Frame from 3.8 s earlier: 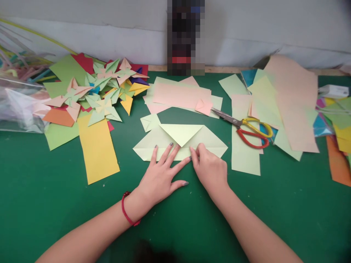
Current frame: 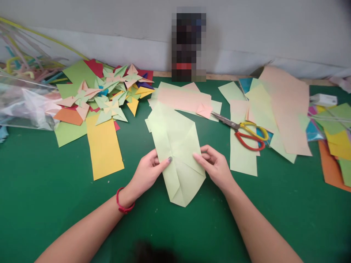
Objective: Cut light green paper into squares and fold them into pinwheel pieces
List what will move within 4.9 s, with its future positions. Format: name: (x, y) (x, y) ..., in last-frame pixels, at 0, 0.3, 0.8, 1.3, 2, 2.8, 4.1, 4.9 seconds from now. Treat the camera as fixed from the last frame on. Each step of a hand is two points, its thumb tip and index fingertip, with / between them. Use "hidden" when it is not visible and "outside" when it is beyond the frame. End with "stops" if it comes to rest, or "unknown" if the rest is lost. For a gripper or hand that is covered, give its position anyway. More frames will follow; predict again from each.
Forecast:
large folded light green paper: (177, 152) (178, 156) (182, 150) (185, 145) (178, 147) (178, 146) (182, 138) (176, 150)
left hand: (171, 158)/(171, 151) (173, 160)/(173, 153) (169, 154)/(171, 150) (158, 151)/(158, 137) (166, 164)/(179, 158) (168, 166)/(175, 154) (162, 168)/(153, 153) (170, 166)/(179, 159)
right hand: (196, 156)/(197, 157) (197, 156)/(197, 158) (199, 151)/(199, 152) (208, 146)/(207, 141) (209, 152)/(215, 138) (194, 162)/(184, 157) (207, 156)/(195, 151) (193, 168)/(189, 165)

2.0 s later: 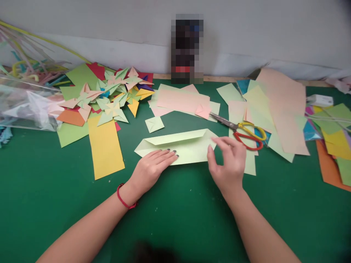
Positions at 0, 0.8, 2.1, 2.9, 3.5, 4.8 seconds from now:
large folded light green paper: (177, 147) (177, 146) (182, 137) (176, 150) stops
left hand: (166, 163)/(178, 157) (168, 166)/(175, 153) (162, 167)/(153, 151) (170, 166)/(179, 158) (172, 166)/(181, 158) (168, 168)/(176, 165)
right hand: (207, 152)/(213, 137) (193, 161)/(183, 157) (205, 155)/(194, 150) (192, 167)/(188, 164) (191, 164)/(184, 160) (192, 166)/(188, 166)

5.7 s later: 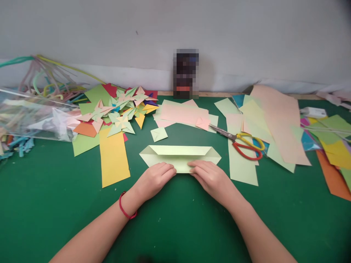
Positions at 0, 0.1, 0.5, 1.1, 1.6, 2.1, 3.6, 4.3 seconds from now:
left hand: (172, 175)/(176, 175) (173, 175)/(174, 176) (174, 177)/(174, 176) (177, 178)/(179, 169) (177, 178)/(181, 168) (177, 181)/(180, 175) (174, 161)/(172, 155) (174, 158)/(172, 153)
right hand: (195, 173)/(191, 174) (195, 173)/(192, 175) (195, 175)/(194, 177) (192, 175)/(192, 176) (192, 175)/(187, 171) (192, 178)/(187, 173) (194, 159)/(195, 160) (194, 158)/(196, 160)

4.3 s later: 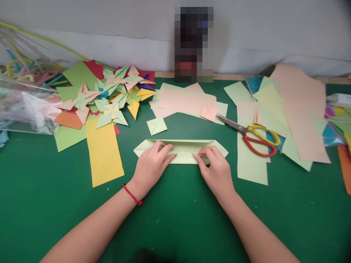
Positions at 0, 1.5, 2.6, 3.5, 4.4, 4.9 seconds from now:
left hand: (174, 155)/(171, 149) (162, 160)/(170, 152) unknown
right hand: (197, 155)/(199, 157) (213, 160)/(212, 159) (215, 13)/(217, 9) (197, 29)/(206, 9) (192, 60)/(186, 37) (186, 61)/(180, 37)

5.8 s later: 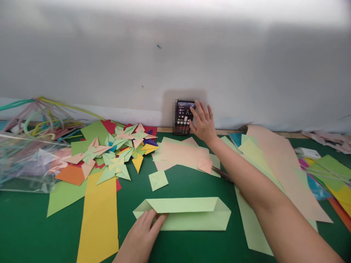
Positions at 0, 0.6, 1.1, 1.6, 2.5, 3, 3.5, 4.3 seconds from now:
large folded light green paper: (183, 213) (183, 214) (183, 214) (183, 214) (187, 238) (190, 245) (191, 232) (202, 248)
left hand: (149, 229)/(168, 212) (149, 229)/(168, 212) (149, 229)/(168, 213) (149, 230)/(168, 213) outside unknown
right hand: (191, 121)/(190, 107) (189, 121)/(189, 106) (189, 120)/(189, 105) (194, 122)/(191, 110) (206, 171)/(196, 165) (199, 251)/(190, 222) (201, 226)/(189, 208) (232, 223)/(224, 198)

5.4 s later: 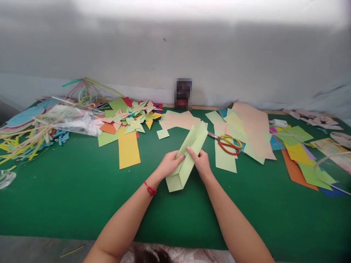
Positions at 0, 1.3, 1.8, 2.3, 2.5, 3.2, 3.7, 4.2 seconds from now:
left hand: (185, 154)/(186, 157) (188, 160)/(187, 160) (187, 166)/(188, 164) (185, 157)/(186, 159) (185, 156)/(186, 160) (189, 158)/(193, 166) stops
right hand: (188, 149)/(186, 149) (192, 149)/(190, 147) (196, 146)/(195, 144) (199, 144)/(190, 146) (195, 147)/(188, 145) (189, 149)/(187, 149) (190, 147)/(185, 152) (194, 145)/(188, 149)

